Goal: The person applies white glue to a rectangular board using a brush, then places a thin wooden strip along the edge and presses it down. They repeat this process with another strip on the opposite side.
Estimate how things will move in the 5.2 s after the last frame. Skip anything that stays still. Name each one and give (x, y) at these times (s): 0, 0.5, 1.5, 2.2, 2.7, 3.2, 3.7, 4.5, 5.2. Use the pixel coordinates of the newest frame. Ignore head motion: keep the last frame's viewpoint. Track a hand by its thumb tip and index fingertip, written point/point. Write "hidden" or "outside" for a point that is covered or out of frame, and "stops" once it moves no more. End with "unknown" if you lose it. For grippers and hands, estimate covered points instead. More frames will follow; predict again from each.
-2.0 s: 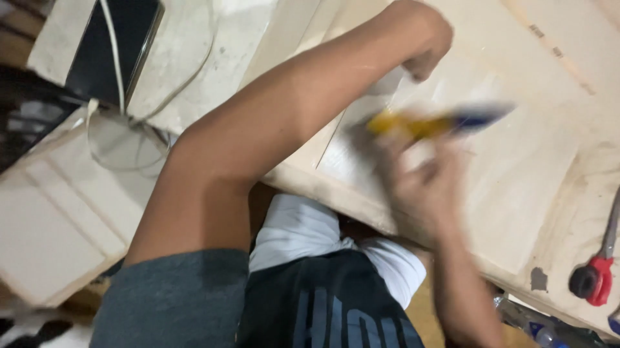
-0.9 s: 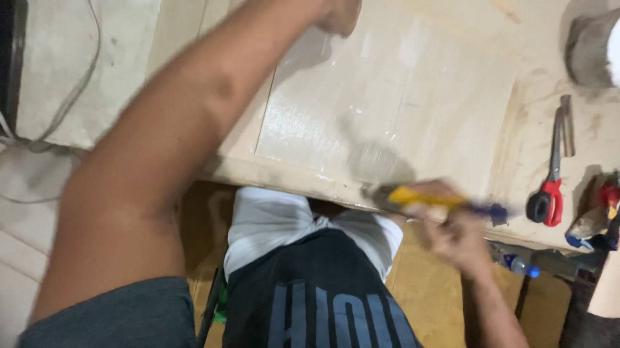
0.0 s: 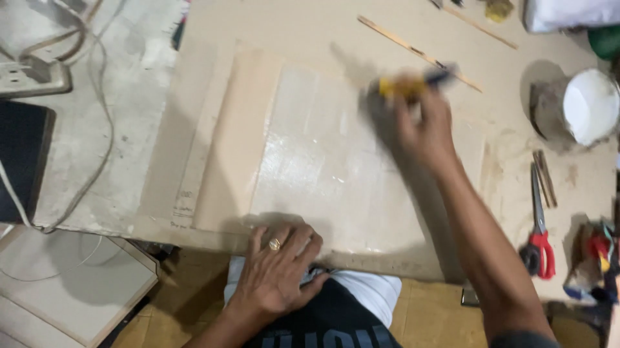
yellow and blue paintbrush: (409, 87) (364, 63) (386, 52) (584, 169) (591, 178) stops
rectangular cardboard panel: (417, 184) (417, 184) (417, 184) (417, 184) (417, 184) (437, 184) (539, 228) (430, 182) (430, 178)
left hand: (325, 274)/(316, 241) (322, 274)/(316, 242) (327, 274)/(318, 239) (339, 222)/(345, 193) (371, 224)/(380, 184) (362, 221)/(378, 181) (358, 221)/(373, 177) (357, 223)/(379, 177) (359, 224)/(379, 175)
right hand: (397, 105)/(392, 98) (360, 86)/(353, 79) (367, 67)/(369, 52) (580, 164)/(566, 167) (510, 213)/(502, 198) (490, 185)/(489, 184) outside (482, 197)/(487, 185) (482, 195)/(487, 183)

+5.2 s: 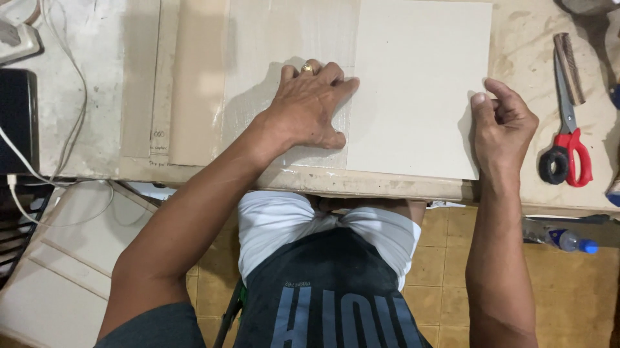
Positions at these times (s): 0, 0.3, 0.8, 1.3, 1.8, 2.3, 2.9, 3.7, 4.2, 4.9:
rectangular cardboard panel: (418, 89) (411, 90) (402, 97) (405, 95) (435, 95) stops
rectangular cardboard panel: (288, 79) (288, 79) (288, 79) (288, 79) (288, 79) (318, 84) (252, 108) (253, 102) stops
thin wooden strip with writing: outside outside outside outside outside outside outside (359, 87) (378, 84) (375, 86)
left hand: (334, 145)/(353, 91) (338, 142)/(356, 85) (349, 144)/(353, 87) (338, 143)/(350, 68) (208, 91)/(197, 63) (260, 103)/(250, 68) (203, 121)/(168, 85) (362, 139)/(364, 98) (379, 138)/(382, 95) (374, 138)/(375, 99)
right hand: (480, 95)/(486, 81) (463, 103)/(480, 91) (466, 105)/(472, 93) (480, 103)/(471, 89) (392, 93)/(420, 50) (408, 101)/(429, 61) outside (401, 121)/(413, 93) (384, 126)/(395, 91) (385, 128)/(395, 87)

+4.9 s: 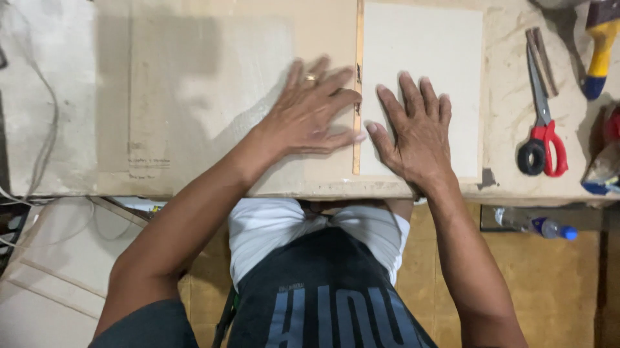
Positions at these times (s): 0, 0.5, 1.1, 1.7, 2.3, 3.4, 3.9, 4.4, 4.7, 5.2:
rectangular cardboard panel: (421, 91) (421, 91) (421, 91) (421, 91) (410, 96) (430, 96) (436, 94) stops
rectangular cardboard panel: (232, 106) (232, 106) (232, 106) (232, 106) (232, 106) (232, 106) (232, 106) (257, 112) (274, 114) (307, 96)
thin wooden strip with writing: (358, 87) (362, 85) (362, 86) (365, 92) (366, 91) (365, 105) (329, 97) (340, 97) (337, 81) (432, 59)
left hand: (360, 139)/(359, 99) (366, 46)/outside (368, 49)/(366, 3) (372, 50)/(369, 12) (354, 84)/(356, 21) (379, 85)/(364, 24) (327, 67)/(335, 20) (228, 140)/(170, 99) (222, 143)/(204, 99) (255, 121)/(235, 69)
right hand: (371, 128)/(379, 87) (358, 170)/(358, 117) (356, 174)/(353, 133) (359, 179)/(358, 136) (482, 50)/(494, 34) (466, 71)/(476, 53) (392, 142)/(418, 107) (352, 147)/(355, 130) (356, 136)/(359, 100) (424, 107)/(435, 88)

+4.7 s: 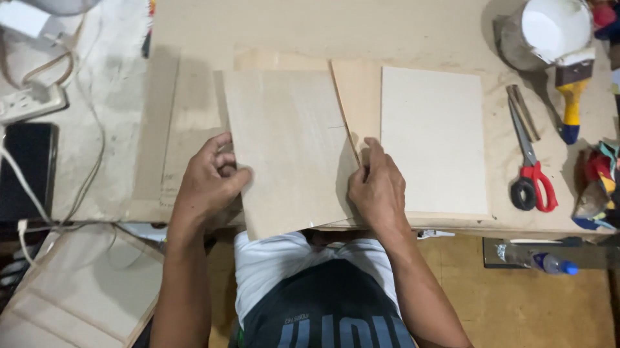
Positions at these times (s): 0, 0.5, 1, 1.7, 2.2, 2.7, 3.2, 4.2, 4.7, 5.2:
rectangular cardboard panel: (291, 150) (322, 135) (328, 131) (330, 125) (334, 130) (332, 128) (326, 130) (256, 130) stops
thin wooden strip with writing: (347, 124) (428, 107) (426, 101) (411, 105) (368, 122) (366, 127) (362, 123) (365, 124) (377, 130) (379, 133)
left hand: (248, 174)/(233, 136) (279, 155)/(263, 113) (293, 148)/(272, 109) (291, 141)/(274, 103) (299, 153)/(276, 110) (296, 147)/(275, 111) (293, 147)/(273, 103) (348, 163)/(367, 150) (381, 173)/(377, 142) (385, 176)/(380, 144)
right hand: (363, 171)/(366, 140) (424, 147)/(432, 131) (419, 140)/(435, 123) (400, 146)/(425, 123) (392, 149)/(390, 126) (391, 149)/(388, 130) (389, 148)/(386, 126) (365, 165)/(366, 160) (391, 163)/(402, 135) (390, 164)/(401, 136)

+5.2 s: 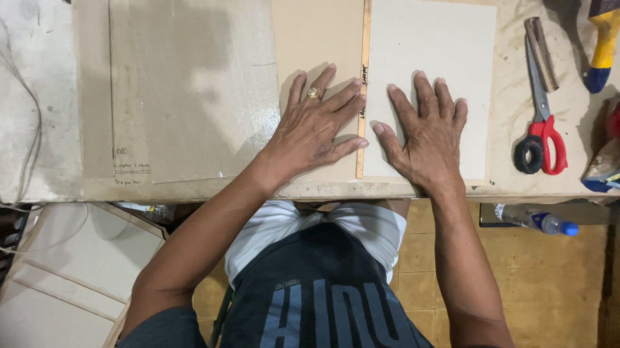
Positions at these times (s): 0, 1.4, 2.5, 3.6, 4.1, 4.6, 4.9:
narrow cardboard strip: (95, 87) (48, 123) (347, 97) (349, 91) stops
left hand: (368, 142)/(363, 103) (31, 71)/(22, 77) (336, 101)/(335, 104) (337, 98)/(334, 99) (336, 107)/(349, 70) (354, 76)/(359, 39) (357, 69)/(363, 39)
right hand: (374, 127)/(389, 91) (357, 166)/(356, 118) (360, 160)/(362, 135) (351, 164)/(363, 131) (353, 168)/(358, 137) stops

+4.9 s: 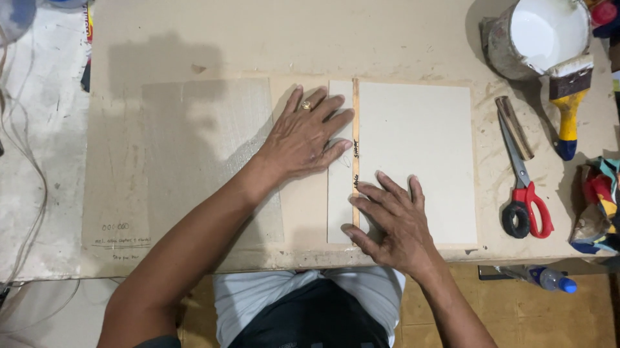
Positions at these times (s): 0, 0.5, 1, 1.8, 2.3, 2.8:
thin wooden strip with writing: (356, 160) (345, 152) (345, 152) (351, 151) (332, 152) (310, 153)
left hand: (347, 143)/(351, 117) (346, 110)/(345, 83) (346, 93)/(346, 75) (327, 205)/(328, 130) (328, 180)/(323, 116) (310, 206)/(307, 173)
right hand: (347, 234)/(351, 203) (344, 220)/(343, 177) (342, 263)/(335, 233) (343, 76)/(341, 72) unknown

